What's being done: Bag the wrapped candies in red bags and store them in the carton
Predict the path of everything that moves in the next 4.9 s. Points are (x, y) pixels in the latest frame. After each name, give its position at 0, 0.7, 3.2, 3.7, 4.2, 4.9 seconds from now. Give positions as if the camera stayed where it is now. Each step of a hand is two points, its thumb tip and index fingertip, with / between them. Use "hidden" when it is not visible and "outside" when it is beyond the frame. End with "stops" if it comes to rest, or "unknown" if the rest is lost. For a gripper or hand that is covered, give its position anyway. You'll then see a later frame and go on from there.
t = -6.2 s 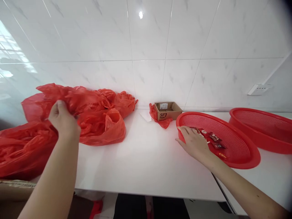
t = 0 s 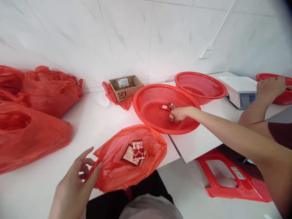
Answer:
red plastic bag: (130, 157) (123, 158) hidden (31, 185) (42, 197) (47, 188)
dark wrapped candy: (172, 117) (132, 163) hidden hidden hidden hidden
left hand: (100, 161)/(92, 149) (97, 160)/(74, 141) unknown
right hand: (168, 119)/(170, 117) (164, 107)/(165, 101) (113, 142)/(112, 146) (132, 92)/(129, 90) unknown

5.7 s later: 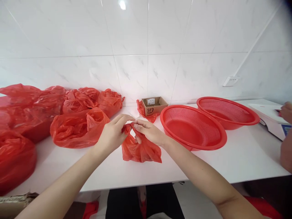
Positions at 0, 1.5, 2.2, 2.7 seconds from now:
red plastic bag: (141, 146) (136, 160) (134, 165) (129, 163)
left hand: (128, 126)/(134, 122) (133, 139)/(136, 147) (129, 143)/(130, 142) (131, 145)/(132, 143)
right hand: (133, 125)/(129, 129) (137, 127)/(138, 125) (135, 152)/(134, 146) (136, 147)/(135, 149)

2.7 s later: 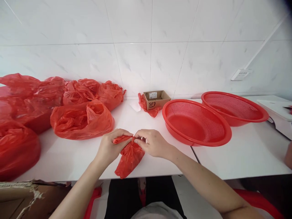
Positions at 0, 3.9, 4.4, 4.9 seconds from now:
red plastic mesh basket: (234, 108) (179, 98) (153, 121) (187, 119)
orange and gold wrapped candy: hidden (181, 111) (160, 129) (185, 129)
small red and white candy: hidden (171, 99) (155, 118) (183, 121)
right hand: (137, 141)/(135, 143) (214, 127)/(215, 122) (180, 144)/(178, 140) (197, 139)/(203, 130)

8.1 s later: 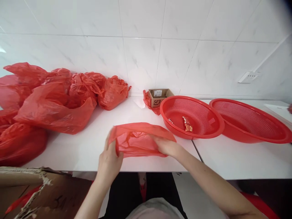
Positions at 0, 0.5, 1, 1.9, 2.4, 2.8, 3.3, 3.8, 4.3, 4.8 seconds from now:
red plastic bag: (141, 140) (154, 152) (169, 170) (152, 148) (152, 147) (153, 147) (152, 146) (152, 146) (152, 147) (148, 145)
orange and gold wrapped candy: (188, 128) (188, 128) (188, 128) (188, 128) (185, 115) (160, 139) (165, 138) stops
red and gray wrapped candy: hidden hidden hidden hidden (188, 130) (188, 130) (188, 130) (182, 116) (163, 138) (149, 154)
left hand: (118, 151)/(122, 140) (127, 163)/(132, 147) (132, 154)/(132, 141) (136, 149)/(126, 133) (135, 148)/(126, 132) (137, 148)/(128, 131) stops

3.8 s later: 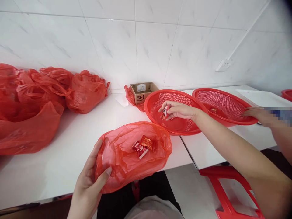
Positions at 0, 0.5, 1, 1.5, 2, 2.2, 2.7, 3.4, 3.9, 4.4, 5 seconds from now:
red plastic bag: (133, 155) (133, 156) (129, 154) (129, 153) (128, 154) (127, 155) (129, 155) (127, 156) (126, 160) (124, 163) (124, 166)
red candy with white lettering: (140, 149) (138, 149) (137, 152) (138, 152) (138, 152) (138, 152) (139, 153) (140, 152) (139, 153) (138, 156) (135, 158)
orange and gold wrapped candy: (147, 142) (146, 143) (145, 144) (147, 144) (146, 145) (146, 145) (146, 145) (151, 145) (147, 147) (147, 151) (145, 157)
red and gray wrapped candy: (165, 113) (142, 145) (130, 165) (131, 165) (130, 166) (130, 166) (131, 166) (133, 166) (131, 168) hidden hidden
small red and white candy: (169, 114) (169, 114) (169, 114) (169, 114) (168, 114) (166, 115) (136, 140) hidden hidden hidden hidden
left hand: (113, 161)/(101, 142) (113, 161)/(100, 140) (114, 161)/(101, 140) (115, 159)/(102, 139) (113, 161)/(100, 141) (114, 162)/(99, 141) (114, 161)/(99, 141) (113, 159)/(96, 141) (99, 176)/(96, 160) (88, 173)/(90, 174) (79, 175)/(82, 176)
right hand: (165, 116)/(163, 113) (148, 141)/(138, 136) (161, 122)/(161, 122) (139, 124)/(139, 123) (171, 121)/(168, 119) (168, 115)/(165, 113) (150, 118)/(141, 110) (165, 137)/(161, 131) (150, 156)/(150, 149) (162, 146)/(158, 147) (157, 164)/(157, 157)

